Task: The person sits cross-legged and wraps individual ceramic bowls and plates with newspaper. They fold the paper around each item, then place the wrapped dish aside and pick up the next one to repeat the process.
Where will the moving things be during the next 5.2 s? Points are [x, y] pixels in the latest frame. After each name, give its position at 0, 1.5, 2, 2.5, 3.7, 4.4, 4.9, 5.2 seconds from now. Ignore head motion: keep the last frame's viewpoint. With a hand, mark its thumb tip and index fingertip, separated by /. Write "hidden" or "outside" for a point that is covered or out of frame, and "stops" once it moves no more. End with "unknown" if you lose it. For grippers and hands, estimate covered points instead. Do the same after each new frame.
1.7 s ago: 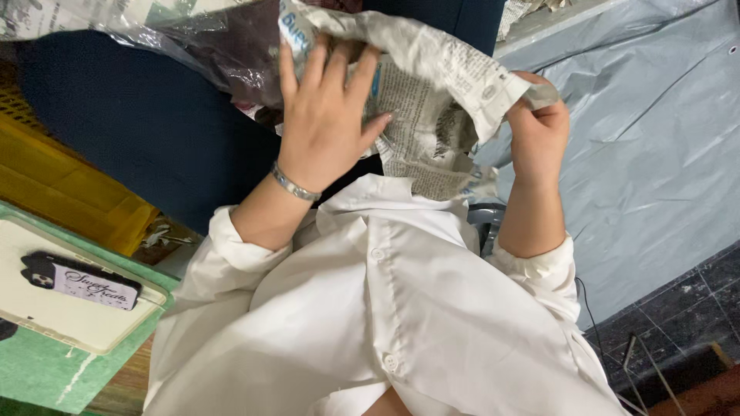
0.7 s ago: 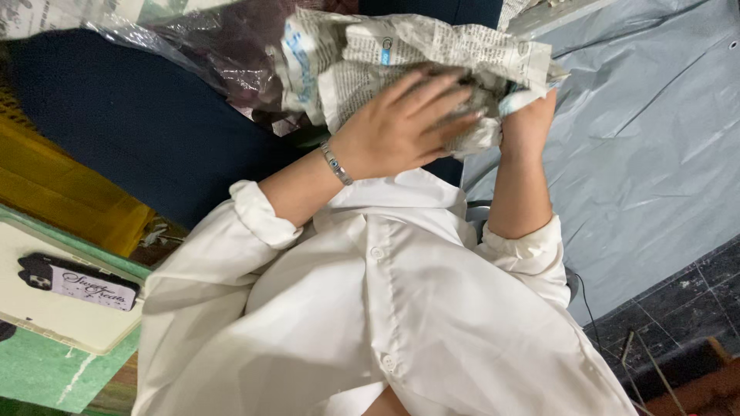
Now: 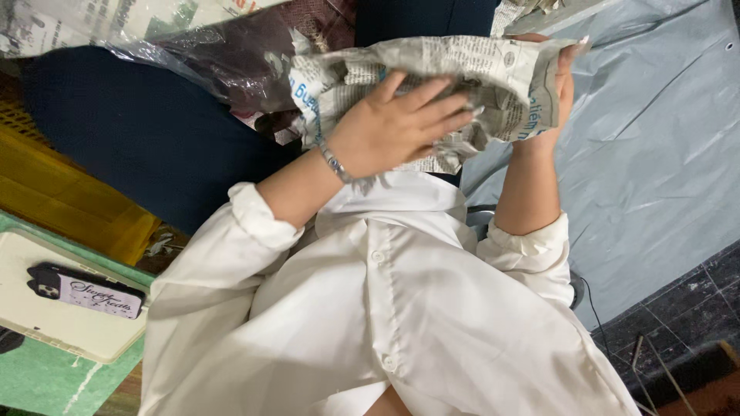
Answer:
newspaper sheet with blue print: [434, 87] [424, 67] [416, 88] [453, 95] [419, 113] [413, 89] stops
left hand: [437, 151]/[471, 112] [389, 44]/outside [393, 64]/[372, 20] [405, 75]/outside [350, 131]/[378, 128] [345, 155]/[356, 143] [375, 159]/[368, 106] [376, 137]/[360, 121]
right hand: [574, 54]/[524, 43] [465, 71]/[530, 34] [495, 72]/[502, 54] [534, 22]/outside [443, 152]/[426, 141] [460, 151]/[459, 110] [471, 108]/[467, 112] [470, 111]/[470, 121]

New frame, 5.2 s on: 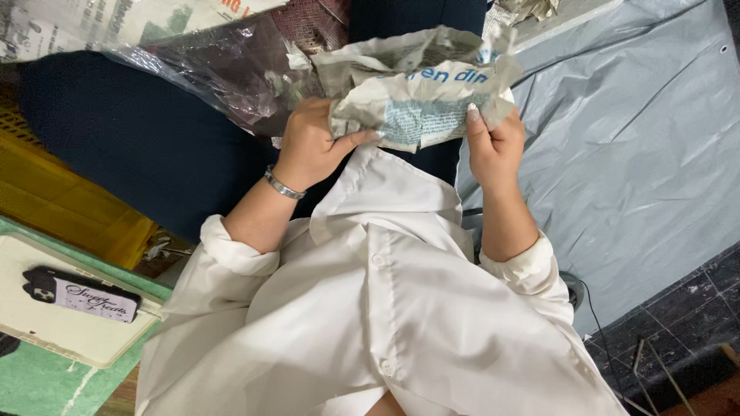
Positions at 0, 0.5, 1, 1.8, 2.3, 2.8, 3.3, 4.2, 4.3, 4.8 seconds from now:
newspaper sheet with blue print: [416, 92] [408, 82] [424, 67] [416, 53] [424, 68] [416, 84] [414, 93] [400, 77] [401, 78] [398, 125]
left hand: [376, 136]/[359, 120] [347, 89]/[338, 95] [424, 117]/[400, 47] [439, 120]/[421, 59] [410, 147]/[436, 104] [384, 161]/[414, 123] [371, 137]/[406, 132] [361, 92]/[326, 50] [362, 110]/[325, 58] [350, 139]/[393, 133]
right hand: [470, 110]/[469, 121] [463, 88]/[461, 90] [464, 94]/[478, 89] [439, 115]/[440, 75] [521, 62]/[501, 29] [481, 83]/[449, 76] [451, 134]/[449, 116] [448, 64]/[470, 45] [457, 68]/[476, 53] [454, 161]/[444, 123]

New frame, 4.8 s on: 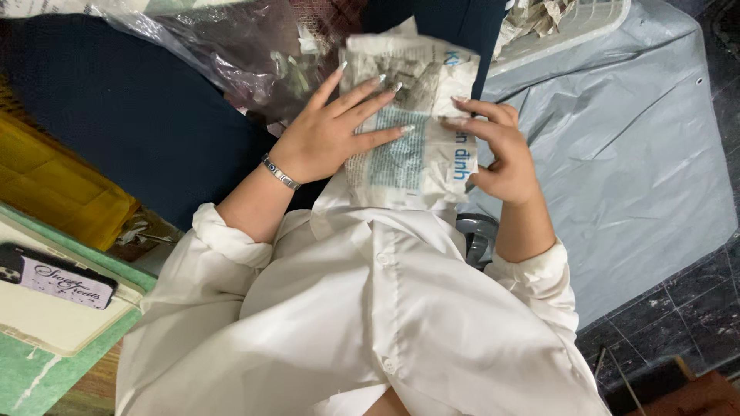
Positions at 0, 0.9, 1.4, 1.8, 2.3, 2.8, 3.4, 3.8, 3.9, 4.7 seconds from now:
newspaper sheet with blue print: [410, 121] [446, 98] [452, 91] [442, 88] [458, 88] [452, 73] [448, 66] [456, 60] [458, 66] [458, 53]
left hand: [360, 131]/[405, 129] [396, 129]/[397, 75] [422, 140]/[453, 97] [423, 144]/[452, 93] [406, 125]/[436, 104] [403, 125]/[418, 112] [405, 53]/[382, 66] [443, 106]/[467, 65] [446, 108]/[456, 39] [427, 122]/[419, 27]
right hand: [461, 162]/[459, 123] [481, 84]/[492, 74] [522, 99]/[572, 76] [462, 135]/[443, 122] [464, 137]/[462, 116] [466, 127]/[468, 110] [479, 68]/[484, 72] [475, 73]/[525, 50] [491, 70]/[551, 54] [499, 81]/[520, 41]

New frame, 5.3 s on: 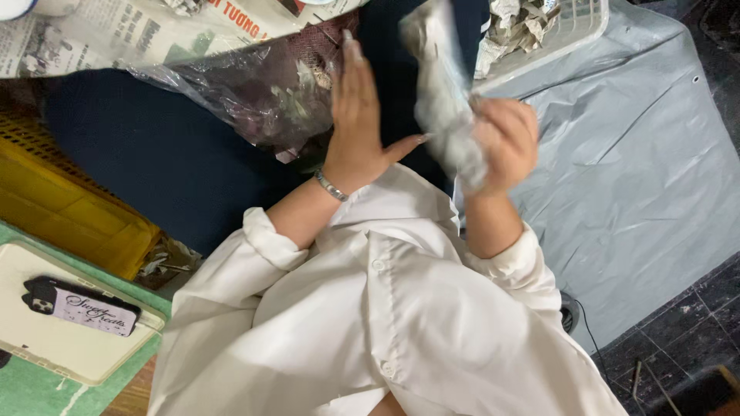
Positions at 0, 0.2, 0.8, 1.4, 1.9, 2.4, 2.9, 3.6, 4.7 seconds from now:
newspaper sheet with blue print: [443, 92] [415, 120] [427, 82] [398, 99] [140, 20] outside outside outside outside
left hand: [397, 132]/[356, 62] [373, 110]/[360, 80] [418, 105]/[409, 79] [379, 110]/[342, 53] [138, 43]/[125, 22] outside outside outside outside/[147, 12]
right hand: [452, 126]/[466, 119] [440, 138]/[440, 137] [448, 94]/[453, 99] [424, 116]/[439, 109] [260, 36]/outside outside outside outside [215, 6]/outside

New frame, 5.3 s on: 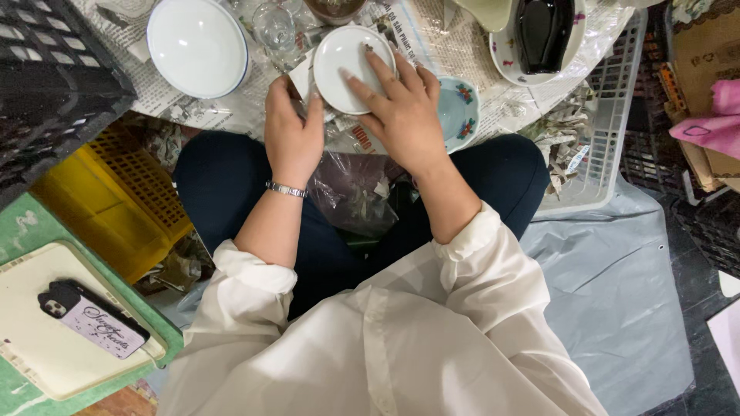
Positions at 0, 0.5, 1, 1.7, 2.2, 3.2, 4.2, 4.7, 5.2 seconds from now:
newspaper sheet with blue print: [304, 79] [302, 95] stops
newspaper-wrapped bowl: hidden hidden hidden [355, 149] [359, 151] [362, 155] [363, 157] [361, 161] [361, 165]
left hand: [317, 89]/[296, 80] [322, 92]/[287, 70] [326, 114]/[319, 91] [355, 182]/[349, 107] [363, 180]/[355, 109] [360, 167]/[358, 115] [370, 179]/[357, 120] [353, 164]/[359, 122] [359, 162]/[366, 129]
right hand: [359, 118]/[349, 76] [457, 15]/outside outside [359, 171]/[388, 143] [376, 158]/[387, 157] [374, 161]/[387, 156] [379, 162]/[378, 148] [358, 174]/[372, 144] [361, 175]/[365, 156]

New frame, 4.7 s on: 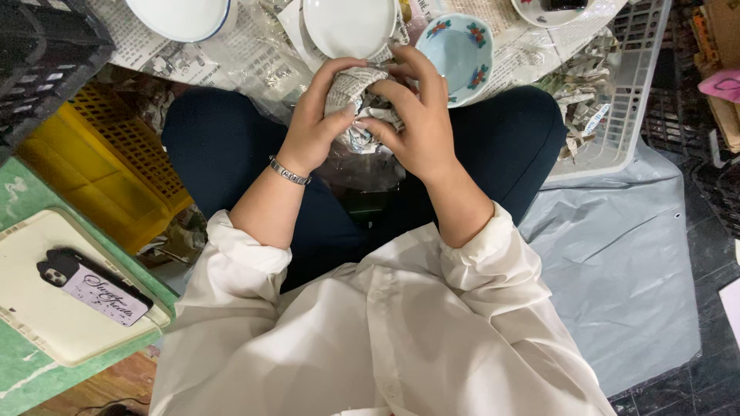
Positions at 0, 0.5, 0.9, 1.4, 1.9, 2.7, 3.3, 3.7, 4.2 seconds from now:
newspaper-wrapped bowl: [363, 109] [363, 114] [363, 119] [374, 120] [362, 102] [356, 97] stops
left hand: [354, 110]/[360, 63] [360, 109]/[368, 73] [357, 112]/[369, 77] [366, 138]/[383, 78] [359, 125]/[352, 57] [356, 127]/[352, 51] [356, 130]/[353, 54] [357, 129]/[356, 55] [351, 126]/[353, 55]
right hand: [359, 123]/[375, 88] [363, 124]/[367, 102] [368, 125]/[373, 112] [391, 114]/[400, 111] [388, 107]/[420, 84] [376, 113]/[387, 81] [367, 125]/[377, 86] [374, 120]/[383, 87] [375, 117]/[386, 95]

